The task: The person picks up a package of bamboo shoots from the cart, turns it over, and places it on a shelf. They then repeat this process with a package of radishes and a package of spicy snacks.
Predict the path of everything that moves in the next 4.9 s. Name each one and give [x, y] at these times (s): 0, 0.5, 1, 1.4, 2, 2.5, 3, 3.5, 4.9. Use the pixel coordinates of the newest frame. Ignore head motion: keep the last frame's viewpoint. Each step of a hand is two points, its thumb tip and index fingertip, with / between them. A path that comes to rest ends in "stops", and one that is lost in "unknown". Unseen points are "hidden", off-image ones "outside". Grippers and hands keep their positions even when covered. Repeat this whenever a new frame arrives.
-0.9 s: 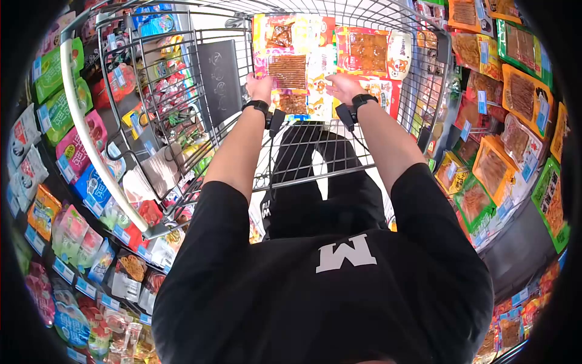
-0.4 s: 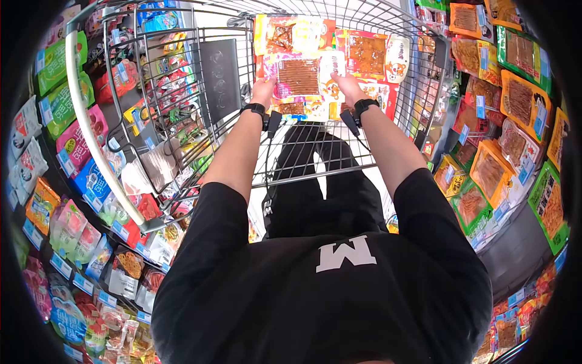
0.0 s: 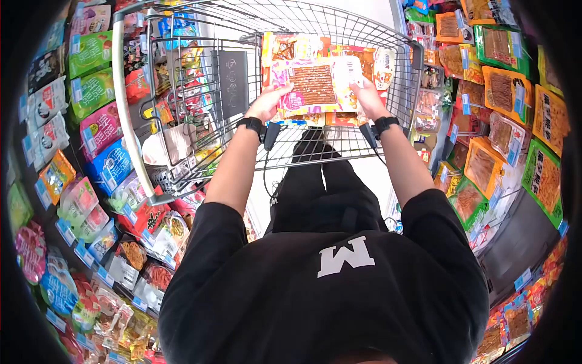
pink and white tiger-print package of spicy snack sticks: [316, 85] [396, 58] [406, 110] [425, 113] hidden hidden hidden hidden outside
left hand: [292, 86]/[294, 83] [361, 90]/[364, 74] [354, 123]/[367, 104] [374, 158]/[387, 123] outside/[483, 347] outside outside unknown
right hand: [350, 83]/[347, 77] [435, 98]/[426, 80] [444, 124]/[433, 108] [450, 156]/[443, 135] [509, 293]/[512, 274] [486, 350]/[504, 329] unknown

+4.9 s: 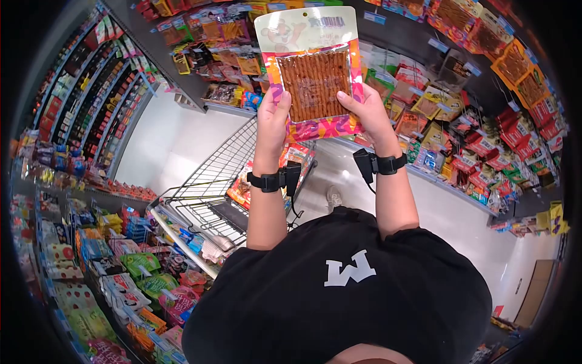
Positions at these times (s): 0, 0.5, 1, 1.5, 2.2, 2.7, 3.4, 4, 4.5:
pink and white tiger-print package of spicy snack sticks: [312, 77] [349, 61] [400, 51] [428, 55] [433, 50] [420, 38] outside outside hidden
left hand: [285, 94]/[288, 83] [334, 78]/[330, 67] [390, 60]/[385, 50] [422, 59]/[417, 53] [429, 57]/[424, 51] [413, 42]/[409, 39] outside outside unknown
right hand: [338, 93]/[335, 81] [373, 81]/[368, 73] [419, 67]/[410, 58] [444, 70]/[435, 64] [434, 66]/[437, 60] [424, 55]/[432, 49] [426, 5]/[421, 3] outside unknown

